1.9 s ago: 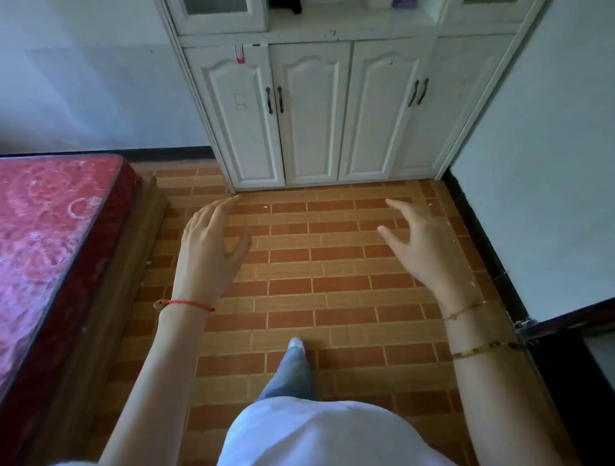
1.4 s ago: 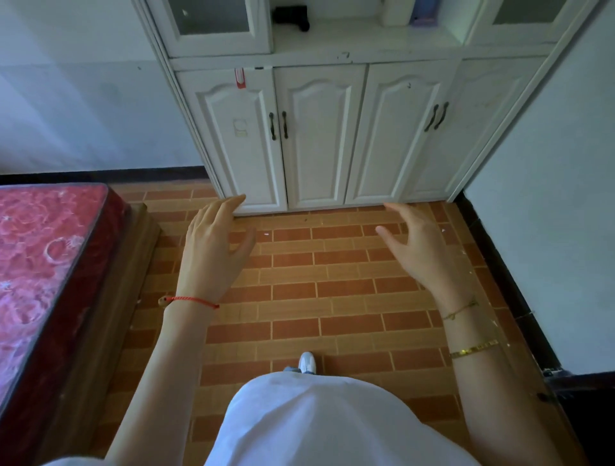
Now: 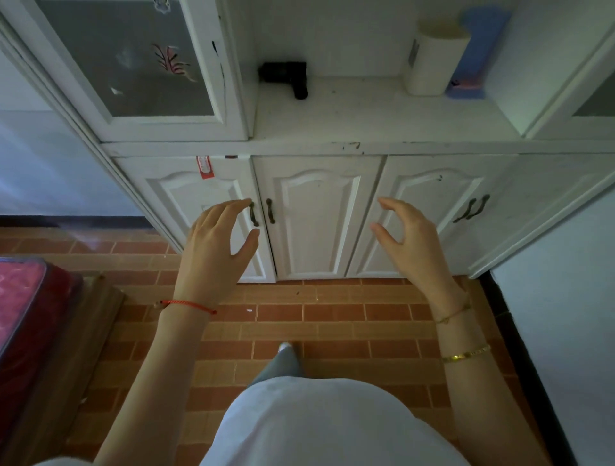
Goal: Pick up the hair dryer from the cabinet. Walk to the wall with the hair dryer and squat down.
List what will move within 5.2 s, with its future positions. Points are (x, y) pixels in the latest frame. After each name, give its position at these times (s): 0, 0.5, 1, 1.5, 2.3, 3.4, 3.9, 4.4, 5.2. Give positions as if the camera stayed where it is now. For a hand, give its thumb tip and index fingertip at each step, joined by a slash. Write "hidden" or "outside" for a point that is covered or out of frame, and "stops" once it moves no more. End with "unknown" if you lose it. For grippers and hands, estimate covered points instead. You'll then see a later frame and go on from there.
black handheld hair dryer: (287, 74) (287, 74) (287, 74) (287, 74) (290, 73) (353, 99) (394, 125) (474, 172) (600, 281)
left hand: (254, 231)/(246, 202) (270, 134)/(266, 115) (276, 105)/(274, 88) (280, 96)/(276, 79) (285, 89)/(280, 75) (319, 90)/(323, 93) (358, 116)/(361, 117) (432, 158)/(435, 155) (548, 240)/(551, 242)
right hand: (372, 224)/(380, 198) (354, 138)/(360, 121) (337, 111)/(344, 99) (309, 73)/(317, 71) (295, 78)/(303, 81) (351, 110)/(355, 112) (387, 139)/(393, 141) (464, 184)/(463, 191) (581, 292)/(573, 294)

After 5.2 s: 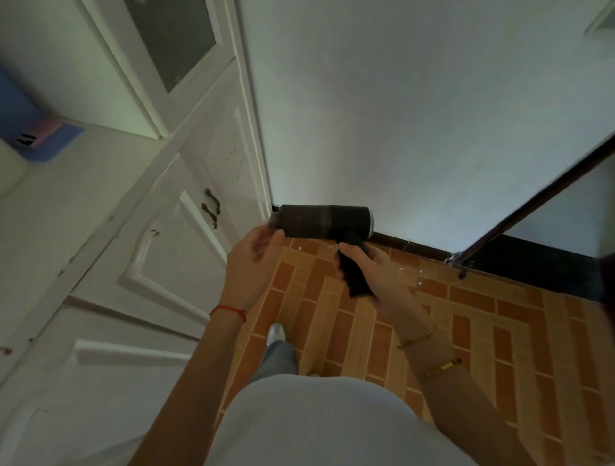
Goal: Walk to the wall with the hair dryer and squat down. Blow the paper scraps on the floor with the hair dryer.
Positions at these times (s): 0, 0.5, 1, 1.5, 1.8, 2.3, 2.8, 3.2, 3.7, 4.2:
black handheld hair dryer: (332, 224) (314, 150) (308, 118) (320, 147) (318, 186) (316, 227) (313, 241) (316, 243) (313, 243) (307, 242)
left hand: (278, 233)/(280, 226) (277, 159)/(279, 162) (280, 126)/(281, 136) (298, 152)/(296, 160) (301, 187)/(299, 190) (302, 229)/(301, 230) (300, 241)/(302, 241) (302, 245)/(302, 243) (289, 255)/(288, 249) (287, 261)/(283, 254)
right hand: (337, 249)/(334, 250) (319, 179)/(320, 185) (313, 147)/(313, 152) (324, 166)/(320, 171) (320, 199)/(317, 202) (318, 235)/(316, 236) (314, 247)/(314, 249) (317, 249)/(315, 249) (312, 250)/(313, 245) (305, 246)/(309, 248)

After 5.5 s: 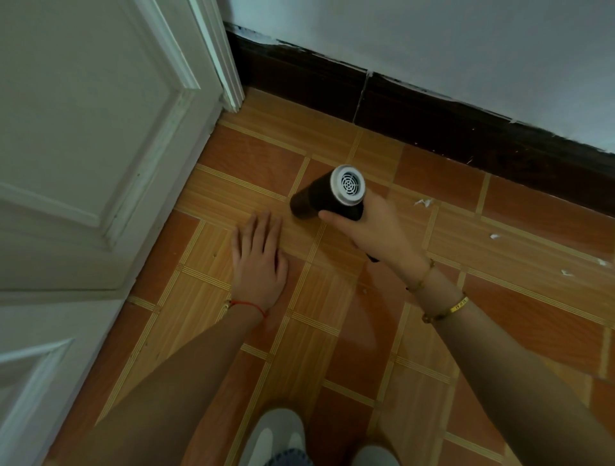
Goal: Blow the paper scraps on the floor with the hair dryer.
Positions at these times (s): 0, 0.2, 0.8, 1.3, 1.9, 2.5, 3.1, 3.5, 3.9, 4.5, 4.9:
black handheld hair dryer: (332, 193) (347, 162) (321, 132) (295, 113) (269, 96) (237, 151) (312, 188) (385, 175) (405, 177) (393, 148) (320, 136)
left hand: (279, 248)/(274, 218) (279, 247)/(274, 217) (268, 241)/(262, 216) (250, 232)/(238, 208) (250, 232)/(238, 207) (252, 234)/(238, 206) (252, 233)/(239, 208) (298, 235)/(290, 208) (323, 234)/(314, 204) stops
right hand: (322, 213)/(334, 189) (330, 177)/(352, 153) (303, 146)/(330, 121) (280, 131)/(304, 103) (255, 116)/(276, 87) (231, 175)/(241, 145) (301, 207)/(315, 175) (370, 191)/(399, 159) (388, 193)/(416, 161) (375, 162)/(405, 137) (311, 152)/(332, 120)

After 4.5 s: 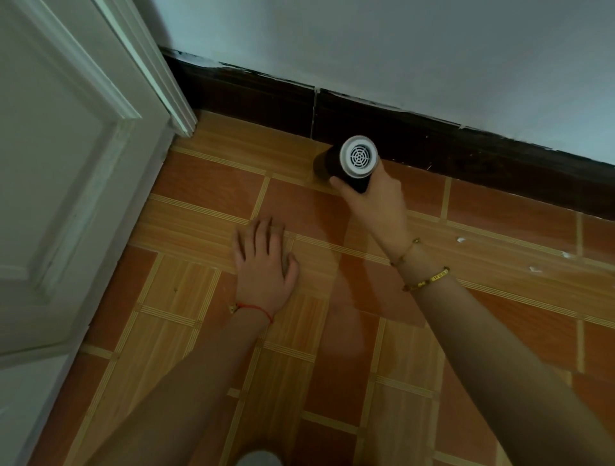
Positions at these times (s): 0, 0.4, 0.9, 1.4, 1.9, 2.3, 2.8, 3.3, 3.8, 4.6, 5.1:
black handheld hair dryer: (348, 161) (273, 156) (373, 158) (374, 207) (408, 238) (445, 216) (422, 217) (414, 209) (406, 203) (454, 197) (398, 295)
left hand: (289, 253)/(277, 223) (289, 253)/(276, 221) (290, 253)/(277, 222) (291, 254)/(279, 225) (330, 260)/(325, 233) stops
right hand: (330, 178)/(359, 149) (264, 173)/(284, 138) (355, 171)/(389, 145) (359, 225)/(384, 190) (395, 255)/(415, 226) (427, 230)/(455, 203) (408, 234)/(426, 210) (400, 226)/(422, 198) (395, 221)/(414, 194) (435, 212)/(466, 185) (389, 317)/(398, 278)

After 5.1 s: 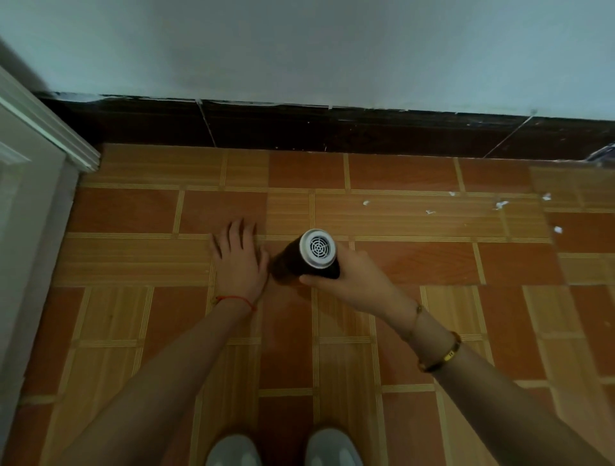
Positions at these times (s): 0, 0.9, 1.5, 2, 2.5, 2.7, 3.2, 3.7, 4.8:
black handheld hair dryer: (307, 257) (404, 217) (409, 199) (435, 216) (443, 239) (476, 229) (476, 214) (472, 196) (495, 265)
left hand: (261, 247)/(247, 227) (319, 245)/(314, 223) (319, 244)/(313, 220) (321, 244)/(313, 220) (363, 244)/(357, 221) (372, 240)/(368, 216) (377, 235)/(372, 208) (376, 235)/(371, 209) (411, 253)/(407, 228)
right hand: (301, 277)/(307, 243) (390, 230)/(410, 210) (393, 210)/(416, 192) (418, 228)/(439, 212) (429, 252)/(451, 229) (458, 239)/(484, 226) (457, 222)/(479, 214) (457, 209)/(478, 194) (482, 277)/(504, 255)

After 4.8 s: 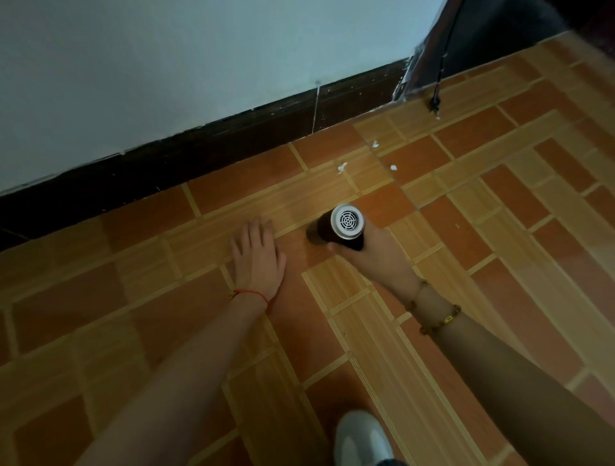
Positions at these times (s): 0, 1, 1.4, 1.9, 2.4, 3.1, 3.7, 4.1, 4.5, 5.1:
black handheld hair dryer: (337, 226) (360, 160) (372, 162) (402, 132) (402, 135) (423, 153) (402, 161) (386, 182) (396, 195) (375, 259)
left hand: (278, 246)/(267, 224) (297, 223)/(289, 199) (299, 224)/(289, 198) (296, 223)/(288, 200) (295, 223)/(287, 200) (297, 223)/(288, 200) (296, 224)/(288, 200) (295, 222)/(289, 200) (293, 234)/(286, 217) (282, 279)/(276, 255)
right hand: (329, 243)/(344, 213) (350, 171)/(366, 166) (359, 173)/(382, 156) (387, 139)/(417, 127) (388, 144)/(409, 133) (410, 160)/(429, 156) (392, 171)/(411, 157) (377, 195)/(391, 176) (384, 208)/(405, 190) (365, 276)/(379, 248)

